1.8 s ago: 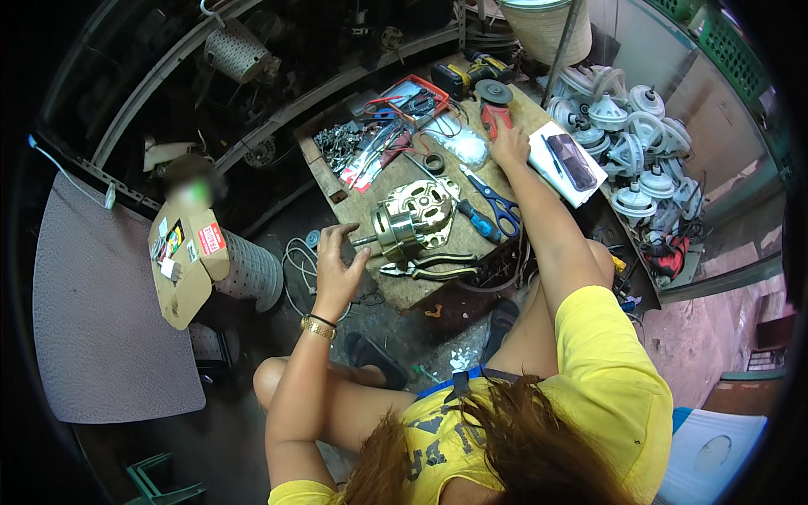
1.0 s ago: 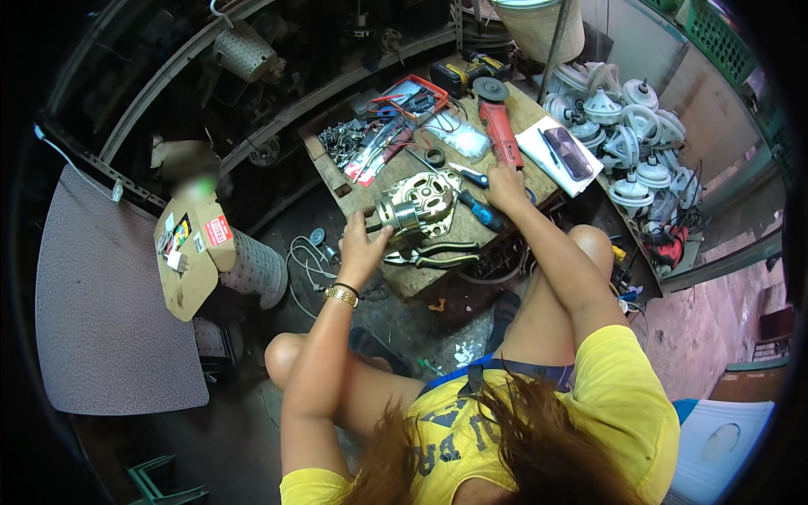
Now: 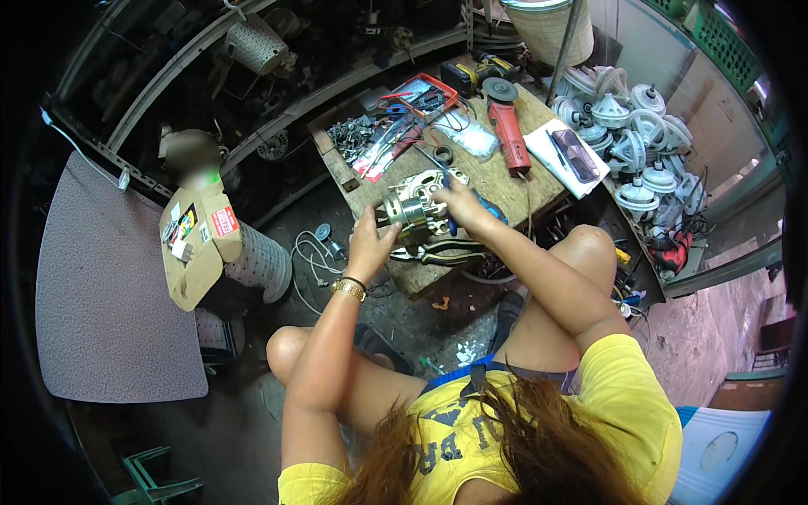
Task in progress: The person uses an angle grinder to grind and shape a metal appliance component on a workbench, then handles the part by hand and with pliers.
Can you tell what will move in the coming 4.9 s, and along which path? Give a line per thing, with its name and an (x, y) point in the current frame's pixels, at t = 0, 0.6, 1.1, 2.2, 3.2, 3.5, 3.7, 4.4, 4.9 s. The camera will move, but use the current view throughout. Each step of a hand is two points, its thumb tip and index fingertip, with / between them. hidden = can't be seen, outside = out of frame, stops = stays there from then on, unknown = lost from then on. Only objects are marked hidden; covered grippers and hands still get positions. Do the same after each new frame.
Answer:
blue-handled scissors: (449, 206) (419, 200) (447, 163) (407, 213) (418, 217) (421, 218) (413, 226) (445, 189) (421, 226)
metal motor rotor with shaft: (404, 208) (399, 208) (402, 211) (393, 213) (393, 221) stops
left hand: (398, 226)/(381, 203) (397, 226)/(379, 206) (398, 225)/(378, 205) (390, 229)/(371, 212) (361, 206)/(363, 200) (367, 211)/(366, 208) (367, 209)/(367, 207) (366, 211)/(358, 201) (367, 212)/(360, 199)
right hand: (431, 194)/(430, 189) (407, 213)/(415, 196) (426, 176)/(442, 155) (408, 225)/(409, 208) (428, 228)/(424, 198) (424, 232)/(429, 194) (421, 240)/(421, 204) (438, 199)/(453, 172) (420, 229)/(429, 197)

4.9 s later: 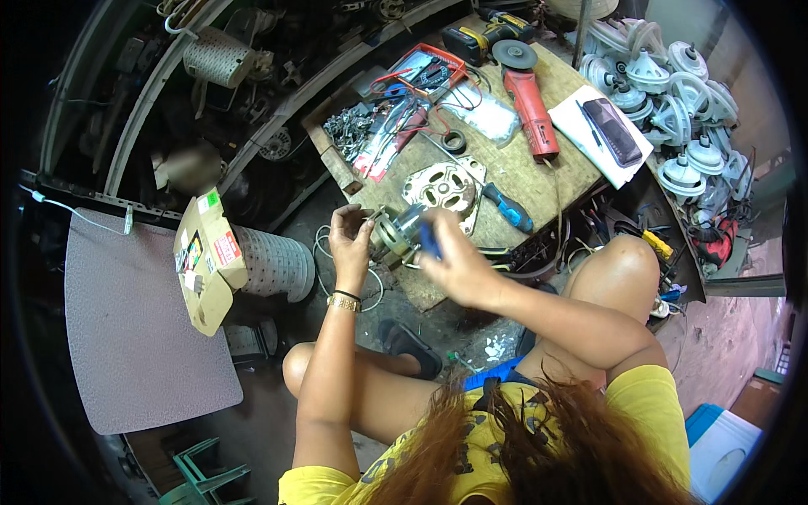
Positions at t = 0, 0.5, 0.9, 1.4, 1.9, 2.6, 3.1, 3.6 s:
blue-handled scissors: (428, 237) (442, 210) (450, 182) (414, 241) (416, 249) (475, 165) (503, 176) (496, 204)
metal motor rotor with shaft: (396, 235) (404, 231) (405, 231) (397, 235) (395, 236) (407, 229) (412, 224) (412, 217)
left hand: (370, 221)/(360, 208) (397, 241)/(370, 211) (409, 250)/(382, 220) (412, 252)/(385, 218) (409, 252)/(387, 220) (403, 226)/(369, 222) (401, 224)/(370, 223) (375, 207)/(372, 204)
right hand: (421, 251)/(431, 208) (430, 236)/(450, 187) (447, 198)/(448, 160) (428, 246)/(419, 223) (432, 272)/(415, 244) (473, 179)/(483, 148) (502, 184)/(511, 152) (508, 202)/(506, 173)

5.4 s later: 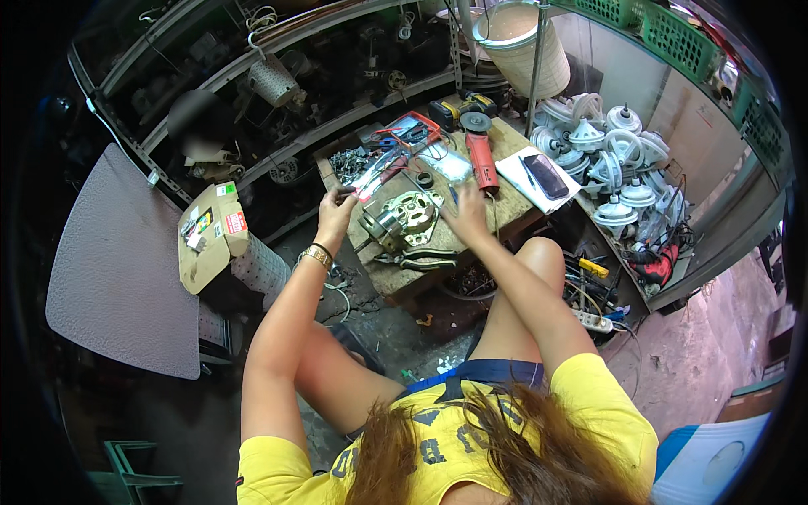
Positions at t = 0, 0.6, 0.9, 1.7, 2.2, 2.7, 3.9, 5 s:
red angle grinder: (480, 153) (481, 146) (484, 147) (460, 159) (423, 159) (432, 175) (416, 203) (417, 205)
blue-handled scissors: (454, 193) (432, 200) stops
left hand: (354, 197)/(354, 193) (365, 221)/(362, 226) (367, 218)/(367, 223) (368, 211)/(362, 210) (449, 221)/(439, 203) (444, 237)/(432, 242) (369, 217)/(366, 222) (370, 214)/(372, 217)
right hand: (441, 210)/(458, 186) (474, 167)/(497, 151) (478, 163)/(500, 155) (467, 153)/(452, 167) (434, 158)/(422, 162) (424, 179)/(432, 173) (415, 213)/(418, 205) (412, 217)/(414, 207)

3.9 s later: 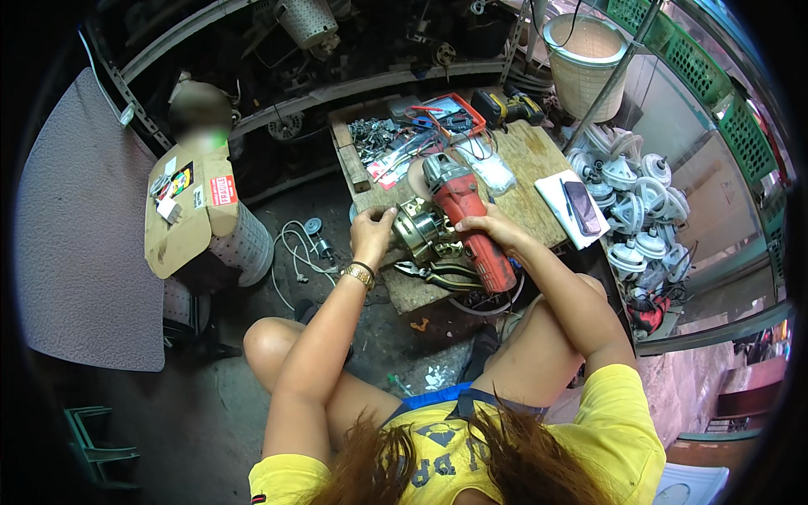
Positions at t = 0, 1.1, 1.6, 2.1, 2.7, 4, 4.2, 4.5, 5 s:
left hand: (393, 211)/(386, 214) (394, 207)/(393, 209) (395, 208)/(393, 211) (396, 207)/(394, 208) (398, 209)/(375, 193) (394, 209)/(365, 182) (393, 204)/(369, 176) (385, 206)/(376, 198) (398, 213)/(386, 208)

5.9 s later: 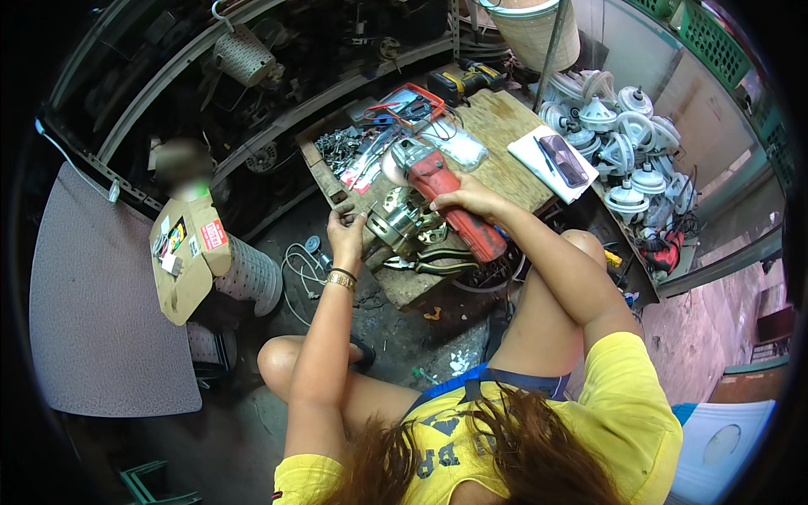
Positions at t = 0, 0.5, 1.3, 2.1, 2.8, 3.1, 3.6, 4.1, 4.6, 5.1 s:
red angle grinder: (446, 196) (446, 198) (432, 209) (437, 207) (438, 203) (440, 206) (435, 207) (441, 202) (435, 206) (448, 178)
left hand: (363, 213)/(353, 207) (364, 213)/(355, 206) (364, 210)/(355, 204) (364, 211)/(354, 205) (364, 211)/(354, 205) (364, 210)/(353, 206) (363, 210)/(352, 205) (363, 209)/(353, 206) (364, 210)/(353, 206) (444, 242)/(414, 209)
right hand: (434, 204)/(436, 184) (433, 211)/(433, 189) (418, 219)/(420, 195) (419, 219)/(418, 196) (422, 215)/(422, 193) (422, 220)/(420, 196) (418, 220)/(419, 196) (423, 216)/(423, 193) (417, 218)/(417, 196) (426, 182)/(434, 167)

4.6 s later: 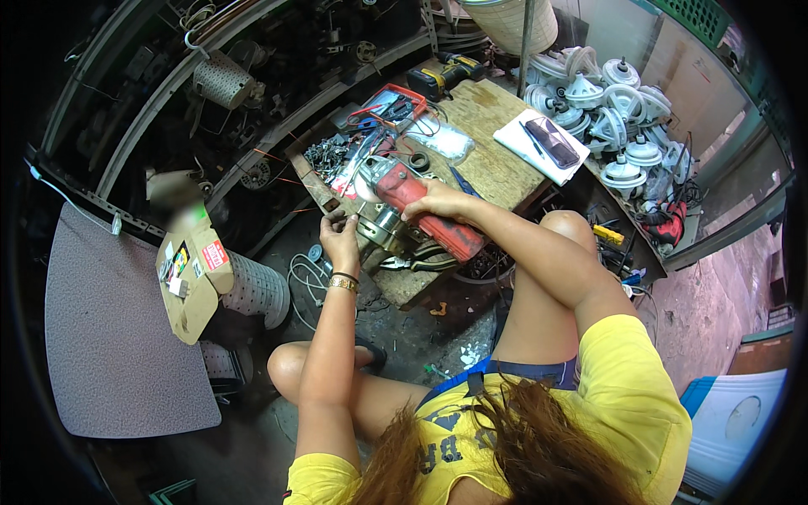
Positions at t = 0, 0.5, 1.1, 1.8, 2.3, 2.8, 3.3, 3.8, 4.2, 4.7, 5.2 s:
red angle grinder: (417, 205) (425, 176) (462, 164) (462, 118) (471, 117) (477, 127) stops
blue-handled scissors: (463, 184) (463, 184) (463, 184) (463, 184) (463, 184) (451, 185) (407, 196) (388, 182) (454, 164) (465, 170) (480, 186)
left hand: (355, 215)/(344, 213) (433, 239)/(398, 210) (492, 242)/(455, 206) (410, 225)/(393, 196) (377, 255)/(356, 246) (393, 246)/(357, 245) (395, 242)/(360, 241) (400, 243)/(363, 238) (397, 253)/(359, 242) (388, 253)/(383, 252) (394, 259)/(365, 239)
right hand: (404, 218)/(404, 196) (409, 181)/(417, 165) (440, 157)/(443, 148) (455, 143)/(469, 103) (476, 145)/(480, 114) (454, 208)/(463, 167) (428, 206)/(426, 191) (403, 195)/(398, 186) (455, 179)/(461, 157) (456, 199)/(456, 177) (432, 218)/(427, 186)

